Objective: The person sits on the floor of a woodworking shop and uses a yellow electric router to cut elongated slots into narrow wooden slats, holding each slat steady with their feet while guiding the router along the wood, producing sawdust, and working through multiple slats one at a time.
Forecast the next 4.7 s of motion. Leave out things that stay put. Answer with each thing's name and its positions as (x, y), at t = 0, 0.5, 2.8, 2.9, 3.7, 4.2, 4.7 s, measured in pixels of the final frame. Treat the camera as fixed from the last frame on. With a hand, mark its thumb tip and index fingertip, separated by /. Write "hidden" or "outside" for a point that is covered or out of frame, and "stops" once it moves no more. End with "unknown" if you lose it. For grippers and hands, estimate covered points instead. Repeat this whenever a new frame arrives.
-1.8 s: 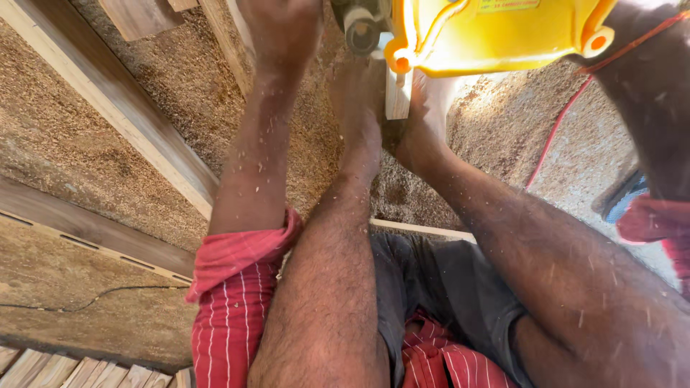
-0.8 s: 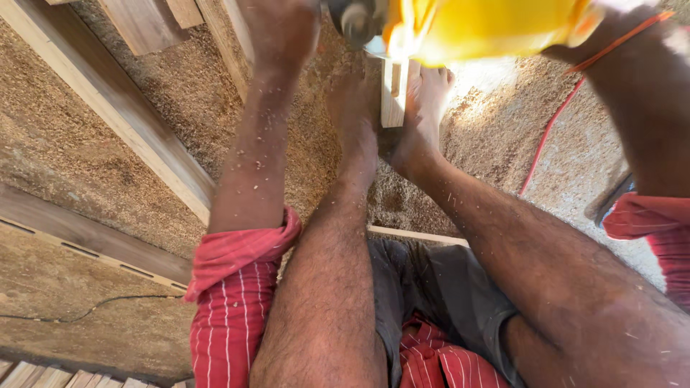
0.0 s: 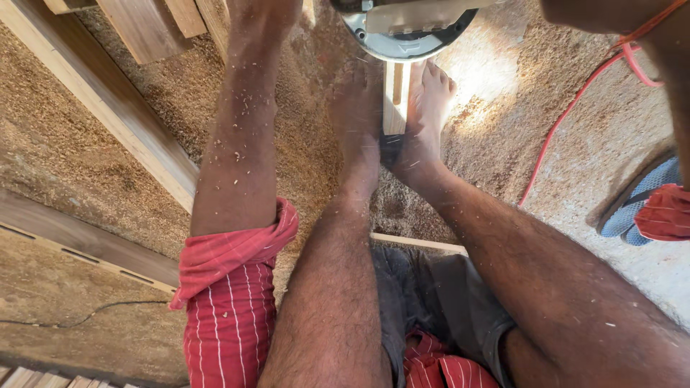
yellow electric router: (410, 24) (463, 25) (421, 12) (416, 10) (460, 8) (414, 8) (460, 7)
left hand: (376, 70)/(368, 76) outside outside (372, 37)/(371, 45) (375, 76)/(371, 71) (374, 62)/(375, 68) (374, 60)/(381, 75)
right hand: (374, 141)/(387, 117) (408, 104)/(386, 120) (401, 101)/(385, 110) (385, 113)/(398, 90) (405, 77)/(400, 65) (394, 94)/(404, 65) (379, 121)/(412, 51)

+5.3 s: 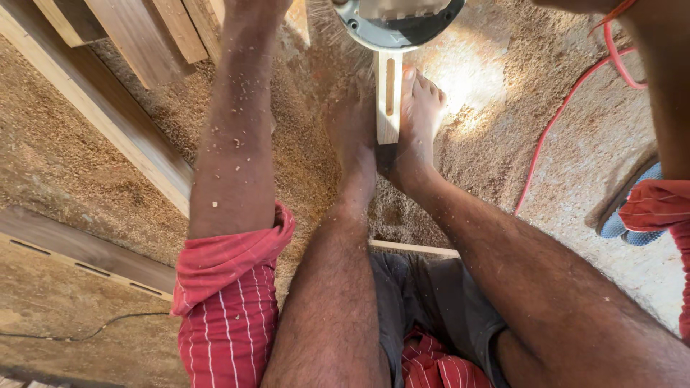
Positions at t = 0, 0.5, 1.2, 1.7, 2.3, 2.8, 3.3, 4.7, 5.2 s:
yellow electric router: (399, 18) (437, 15) (395, 19) (396, 32) (395, 25) (392, 38) (392, 30) stops
right hand: (376, 106)/(390, 74) (381, 99)/(389, 75) (403, 80)/(390, 78) (387, 98)/(396, 71) (361, 140)/(389, 74) (400, 90)/(394, 80) (400, 90)/(394, 79) (398, 89)/(394, 75) (409, 86)/(393, 81)

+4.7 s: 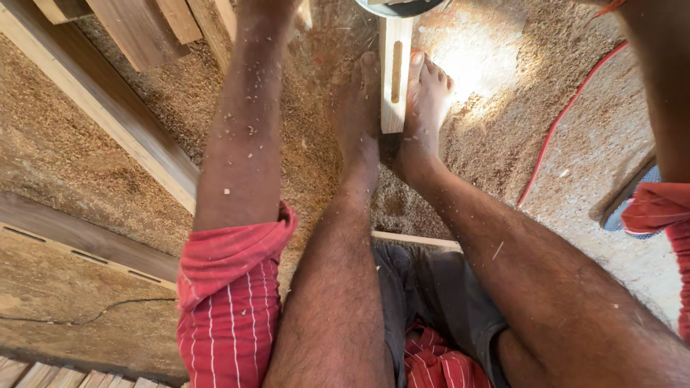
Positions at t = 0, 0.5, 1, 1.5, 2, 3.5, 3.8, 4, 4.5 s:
yellow electric router: (400, 6) (398, 6) (395, 5) (402, 9) (418, 35) (435, 7) outside outside outside
narrow slotted wooden slat: (395, 75) (395, 75) (395, 75) (395, 75) (395, 75) (395, 75) (395, 75) (395, 75) outside
left hand: (368, 70)/(360, 59) (369, 70)/(373, 71) (377, 73)/(367, 64) (378, 72)/(368, 62) (373, 74)/(364, 62) outside outside outside (428, 15)/outside
right hand: (407, 73)/(402, 59) (419, 70)/(400, 65) (414, 69)/(393, 64) (422, 72)/(404, 67) (393, 95)/(401, 70) (382, 132)/(395, 66) (372, 124)/(398, 56) (413, 75)/(401, 75) (601, 61)/(645, 13)

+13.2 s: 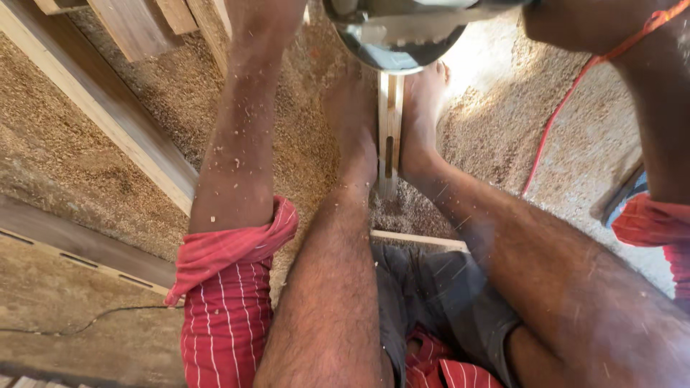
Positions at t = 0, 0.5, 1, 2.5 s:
yellow electric router: (404, 28) (447, 39) (404, 23) (448, 23)
right hand: (411, 73)/(399, 76) (421, 78)/(389, 83) (396, 68)/(394, 59) (417, 82)/(389, 86)

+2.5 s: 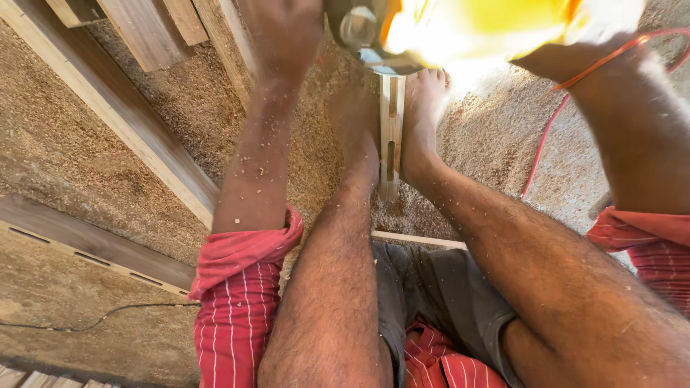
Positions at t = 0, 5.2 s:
yellow electric router: (447, 30) (403, 22)
left hand: outside (335, 4)/(331, 6)
right hand: (418, 86)/(391, 90) (387, 75)/(401, 45)

